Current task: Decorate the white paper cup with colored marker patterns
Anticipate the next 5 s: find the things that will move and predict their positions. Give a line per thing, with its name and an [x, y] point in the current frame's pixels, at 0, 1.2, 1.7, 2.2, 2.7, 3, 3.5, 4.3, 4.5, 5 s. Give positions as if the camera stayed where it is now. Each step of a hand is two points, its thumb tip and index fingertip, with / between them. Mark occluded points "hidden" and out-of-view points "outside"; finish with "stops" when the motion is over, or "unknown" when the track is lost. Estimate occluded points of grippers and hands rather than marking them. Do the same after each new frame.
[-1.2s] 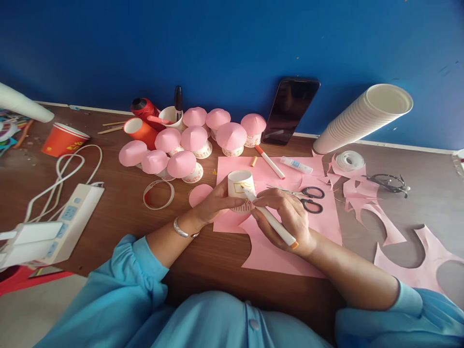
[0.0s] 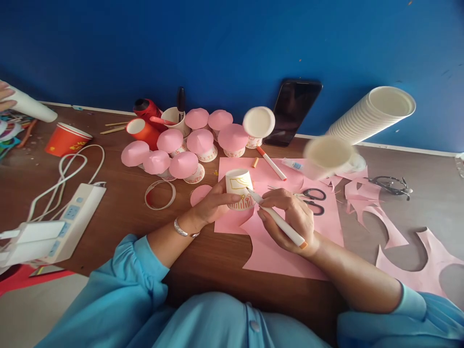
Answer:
white marker with yellow-orange end: [279, 220] [282, 207] outside outside [404, 208] [418, 201] [386, 79] [398, 212] [308, 229] [277, 226]
plain white paper cup: hidden [278, 212] outside [410, 103] hidden hidden hidden hidden hidden hidden
plain white paper cup: hidden hidden hidden hidden [385, 207] [395, 197] [463, 56] hidden hidden hidden
right hand: [262, 210]/[261, 207] [277, 215]/[266, 208] unknown

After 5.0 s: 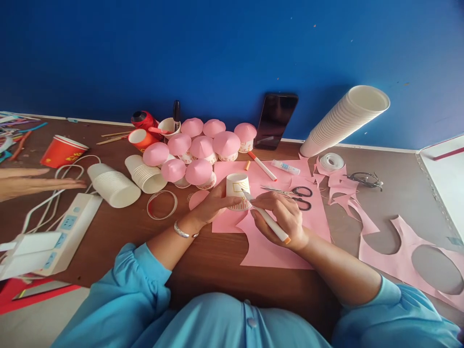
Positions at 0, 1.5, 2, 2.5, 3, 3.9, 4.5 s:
white marker with yellow-orange end: [268, 218] [263, 220] [263, 218] [259, 223] [257, 221] [259, 221] [261, 225]
right hand: [254, 209]/[251, 206] [252, 208]/[246, 205] [253, 207]/[250, 207] [247, 212]/[241, 205] [247, 210]/[243, 205] [250, 211]/[245, 204] [250, 214]/[245, 208]

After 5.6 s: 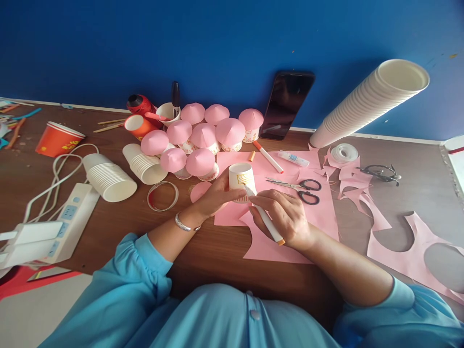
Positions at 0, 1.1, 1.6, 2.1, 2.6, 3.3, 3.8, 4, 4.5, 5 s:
white marker with yellow-orange end: [265, 217] [275, 216] [277, 213] [276, 210] [276, 210] [277, 214] [278, 213] [277, 211] [275, 216] [276, 215]
left hand: [246, 191]/[247, 172] [240, 189]/[251, 174] [242, 193]/[252, 177] [243, 196]/[253, 180] [242, 196]/[252, 180] [242, 195]/[252, 180] [242, 196]/[253, 181] [241, 196]/[253, 180] [245, 193]/[253, 177] [245, 193]/[252, 177]
right hand: [254, 205]/[250, 201] [261, 207]/[259, 202] [263, 202]/[260, 200] [262, 199]/[260, 198] [263, 200]/[260, 197] [265, 202]/[260, 201] stops

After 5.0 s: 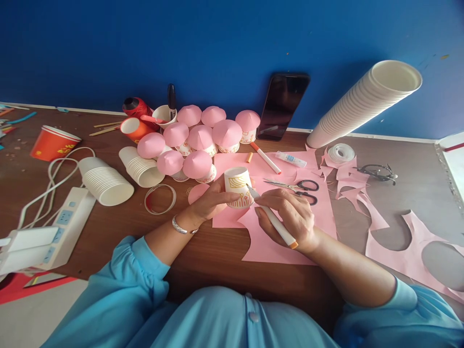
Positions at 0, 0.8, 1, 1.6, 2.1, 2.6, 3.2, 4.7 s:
white marker with yellow-orange end: [273, 217] [263, 223] [262, 220] [263, 217] [261, 222] [268, 215] [264, 218] [267, 214]
right hand: [260, 205]/[258, 204] [251, 209]/[246, 203] [249, 209]/[245, 203] [252, 206]/[247, 200] [250, 209]/[244, 202] [256, 203]/[251, 199] [255, 207]/[249, 201] [257, 204]/[251, 199]

